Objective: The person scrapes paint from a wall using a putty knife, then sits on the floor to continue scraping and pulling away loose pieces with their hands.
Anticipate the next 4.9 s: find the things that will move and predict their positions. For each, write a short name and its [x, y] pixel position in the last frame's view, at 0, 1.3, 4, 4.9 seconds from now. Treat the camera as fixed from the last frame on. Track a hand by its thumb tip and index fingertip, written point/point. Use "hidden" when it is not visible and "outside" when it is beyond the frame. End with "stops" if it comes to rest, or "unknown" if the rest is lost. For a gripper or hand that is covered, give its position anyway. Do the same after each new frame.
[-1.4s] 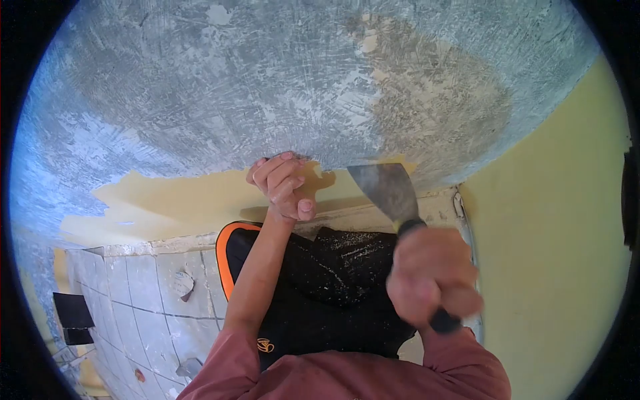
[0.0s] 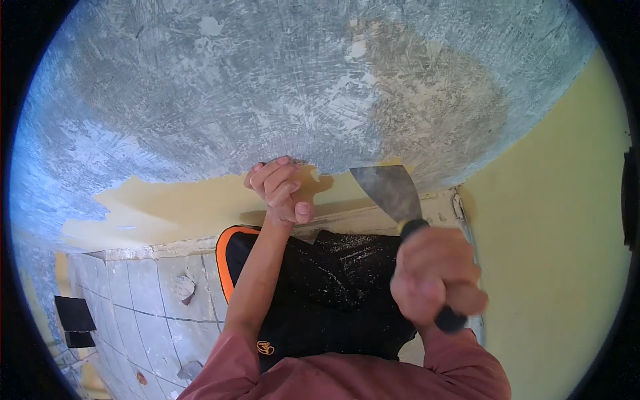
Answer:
putty knife with black handle: [408, 219] [383, 207] [346, 209] [356, 210]
right hand: [381, 256]/[396, 267] [370, 244]/[382, 258] [336, 259]/[352, 262] [340, 270]/[358, 274]

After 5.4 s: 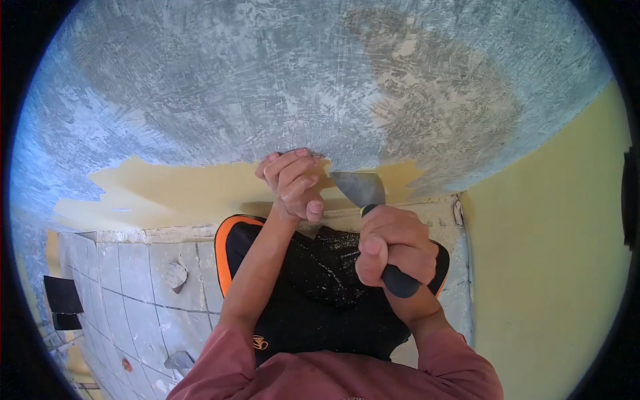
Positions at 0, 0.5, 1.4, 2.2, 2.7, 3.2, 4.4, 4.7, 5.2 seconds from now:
putty knife with black handle: [372, 204] [375, 206] [379, 204] [377, 210] [371, 209] [373, 206] [378, 223] [388, 231] [390, 230]
right hand: [370, 255]/[375, 258] [380, 282]/[377, 277] [373, 259]/[381, 267] [379, 278]/[394, 285] [373, 270]/[387, 280] [346, 257]/[363, 260] [356, 278]/[378, 288] [352, 281]/[373, 289] [358, 288]/[385, 296]

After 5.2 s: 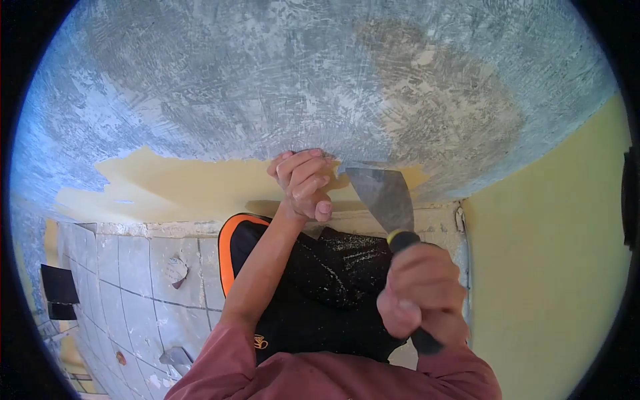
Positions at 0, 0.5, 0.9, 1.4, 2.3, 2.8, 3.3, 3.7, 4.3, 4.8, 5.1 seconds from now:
putty knife with black handle: [400, 230] [393, 228] [489, 224] [546, 231] [517, 225] [511, 224] [496, 213] [490, 222] [477, 194] [494, 223] [488, 232]
left hand: [325, 199]/[323, 178] [326, 200]/[322, 180] [327, 199]/[320, 182] [400, 229]/[420, 206] unknown
right hand: [368, 285]/[393, 293] [355, 264]/[381, 279] [541, 271]/[528, 274] [569, 248]/[557, 227] [522, 271]/[512, 248] [518, 294]/[511, 266] [518, 299]/[513, 262] [510, 319]/[514, 286] [532, 304]/[530, 262] [501, 313]/[503, 272] [496, 327]/[498, 283]

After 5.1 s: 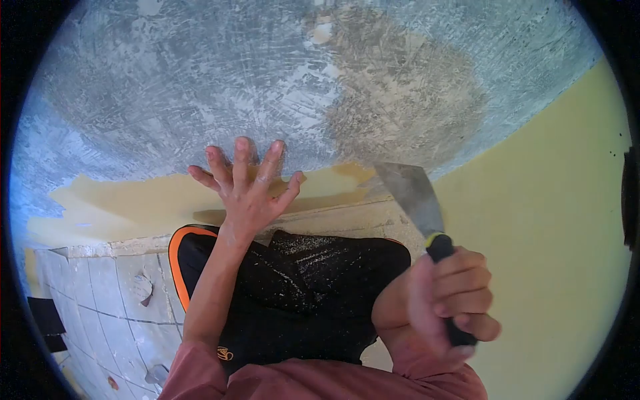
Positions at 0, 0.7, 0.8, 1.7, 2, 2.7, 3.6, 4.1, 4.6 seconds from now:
putty knife with black handle: [435, 236] [401, 201] [435, 228] [412, 205] [410, 203] [436, 241] [407, 211] [430, 233] [436, 235]
right hand: [451, 346]/[451, 295] [423, 277]/[425, 244] [443, 317]/[441, 279] [451, 304]/[442, 272] [450, 310]/[446, 273] [446, 341]/[452, 309] [442, 310]/[432, 273] [441, 326]/[440, 281] [444, 328]/[442, 282]

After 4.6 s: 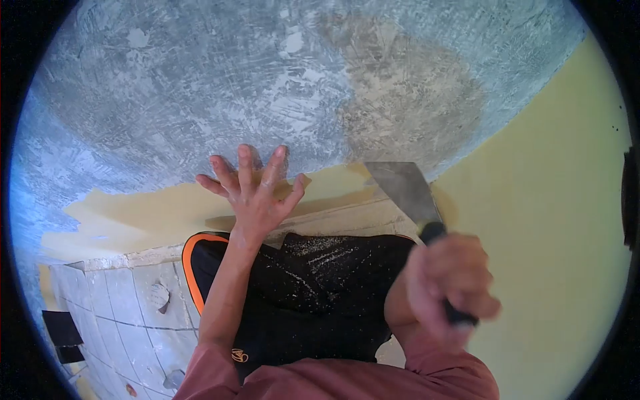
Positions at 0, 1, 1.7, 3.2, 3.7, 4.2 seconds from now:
putty knife with black handle: [430, 225] [387, 204] [429, 227] [386, 201] [389, 204] [427, 223]
right hand: [442, 319]/[439, 272] [428, 312]/[424, 271] [458, 325]/[451, 287] [412, 289]/[416, 257] [443, 266]/[429, 232] [465, 227]/[435, 206]

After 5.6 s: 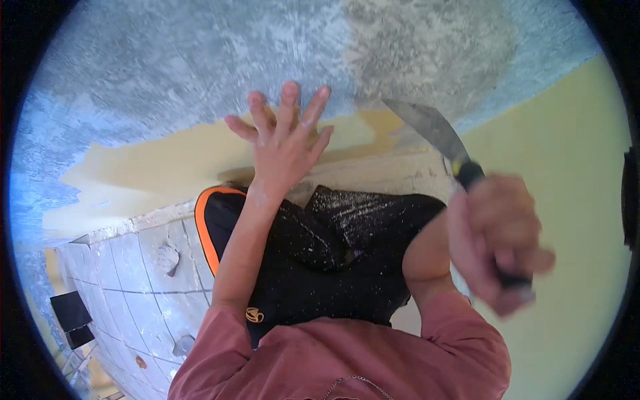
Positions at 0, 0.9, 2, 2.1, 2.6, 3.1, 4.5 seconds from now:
putty knife with black handle: [463, 167] [483, 150] [436, 138] [459, 154] [431, 149] [421, 145] [393, 156]
left hand: [326, 126]/[327, 91] [368, 213]/[376, 198] [274, 119]/[269, 113] [275, 117]/[271, 111] [274, 120]/[278, 114] stops
right hand: [513, 291]/[492, 235] [523, 238]/[508, 202] [475, 227]/[476, 212] [483, 250]/[482, 236] [445, 239]/[448, 222] [426, 212]/[443, 205] [393, 209]/[406, 218]

